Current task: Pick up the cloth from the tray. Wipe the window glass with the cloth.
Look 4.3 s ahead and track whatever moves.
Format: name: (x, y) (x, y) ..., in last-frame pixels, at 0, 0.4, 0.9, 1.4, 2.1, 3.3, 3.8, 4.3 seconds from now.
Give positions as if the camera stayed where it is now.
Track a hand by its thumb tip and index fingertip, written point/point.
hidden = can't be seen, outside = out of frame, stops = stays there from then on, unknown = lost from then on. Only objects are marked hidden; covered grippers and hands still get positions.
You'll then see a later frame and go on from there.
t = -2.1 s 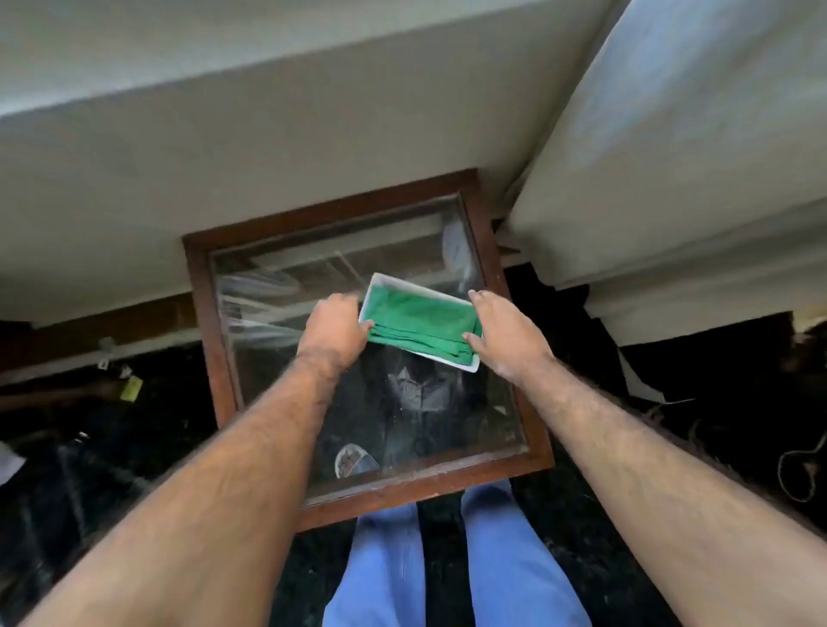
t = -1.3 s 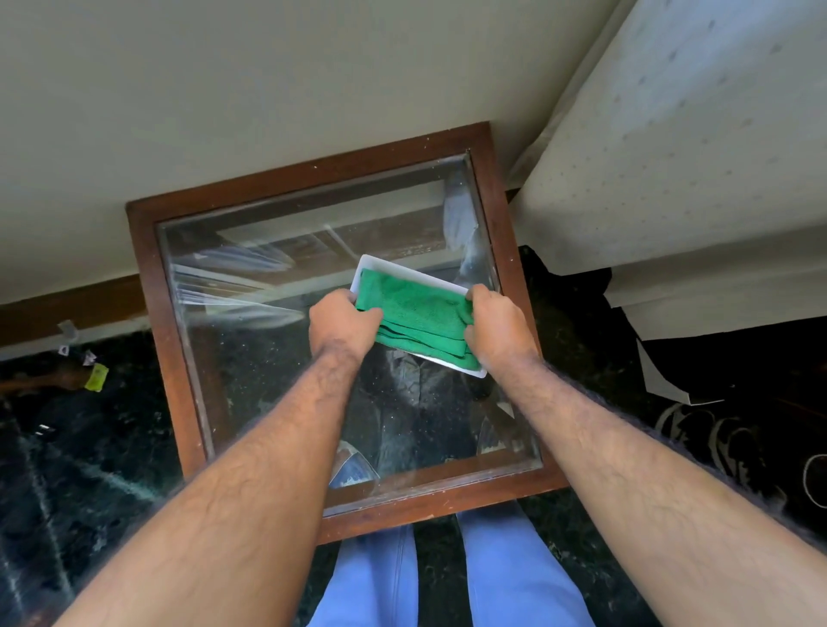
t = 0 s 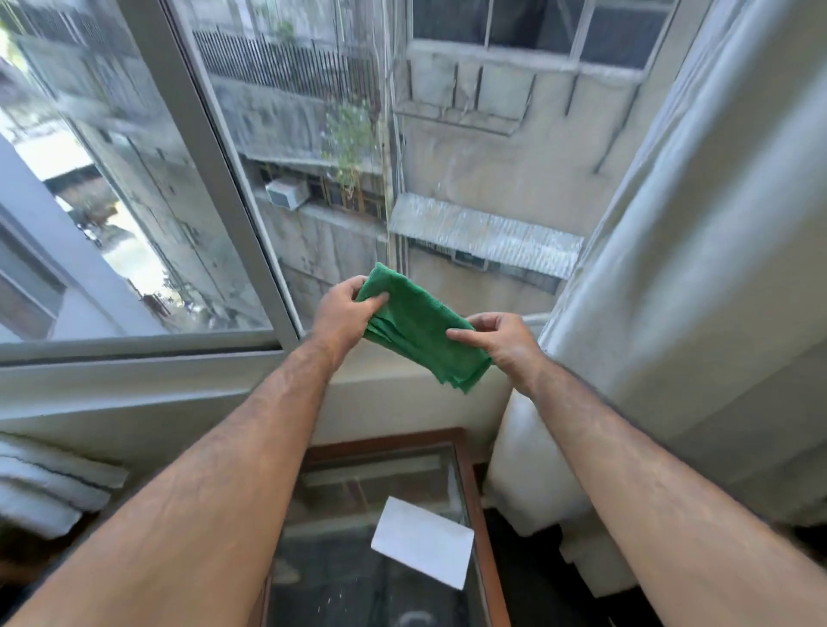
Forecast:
folded green cloth: (420, 327) (415, 95) outside outside outside outside outside outside
left hand: (384, 298)/(385, 292) (354, 30)/(347, 15) outside outside outside outside outside outside
right hand: (448, 339)/(454, 336) (469, 109)/(478, 106) outside outside outside outside outside outside

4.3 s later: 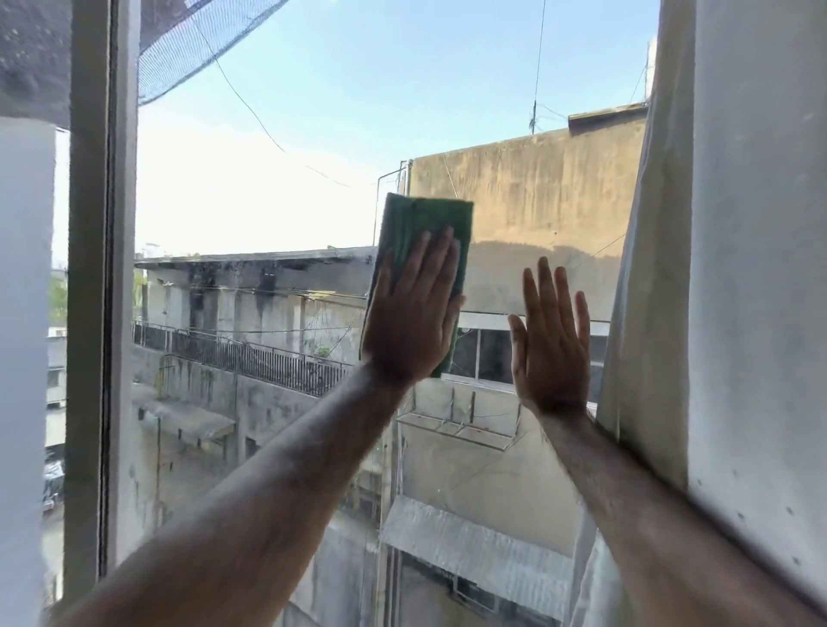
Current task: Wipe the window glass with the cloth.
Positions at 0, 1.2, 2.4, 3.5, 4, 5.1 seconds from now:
folded green cloth: (419, 282) (274, 295) (410, 282) (432, 374) (189, 269) (380, 326)
left hand: (457, 288)/(447, 243) (308, 288)/(266, 252) (444, 291)/(434, 242) (462, 399)/(458, 345) (216, 254)/(164, 232) (359, 257)/(363, 216)

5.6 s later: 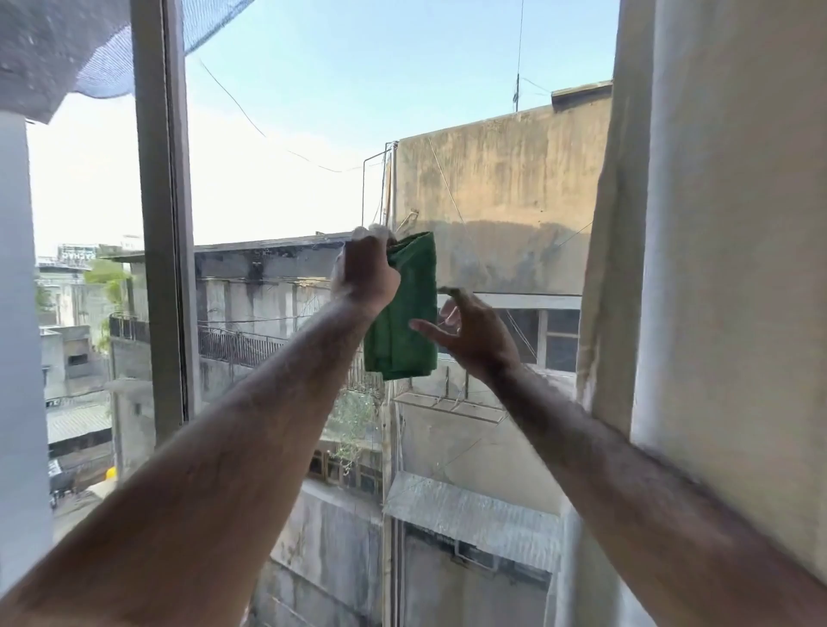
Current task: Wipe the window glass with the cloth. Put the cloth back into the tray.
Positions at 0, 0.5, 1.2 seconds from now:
folded green cloth: (402, 308) (360, 358) outside
left hand: (382, 265)/(385, 243) (294, 337)/(294, 338) outside
right hand: (416, 322)/(443, 294) (409, 371)/(410, 363) outside

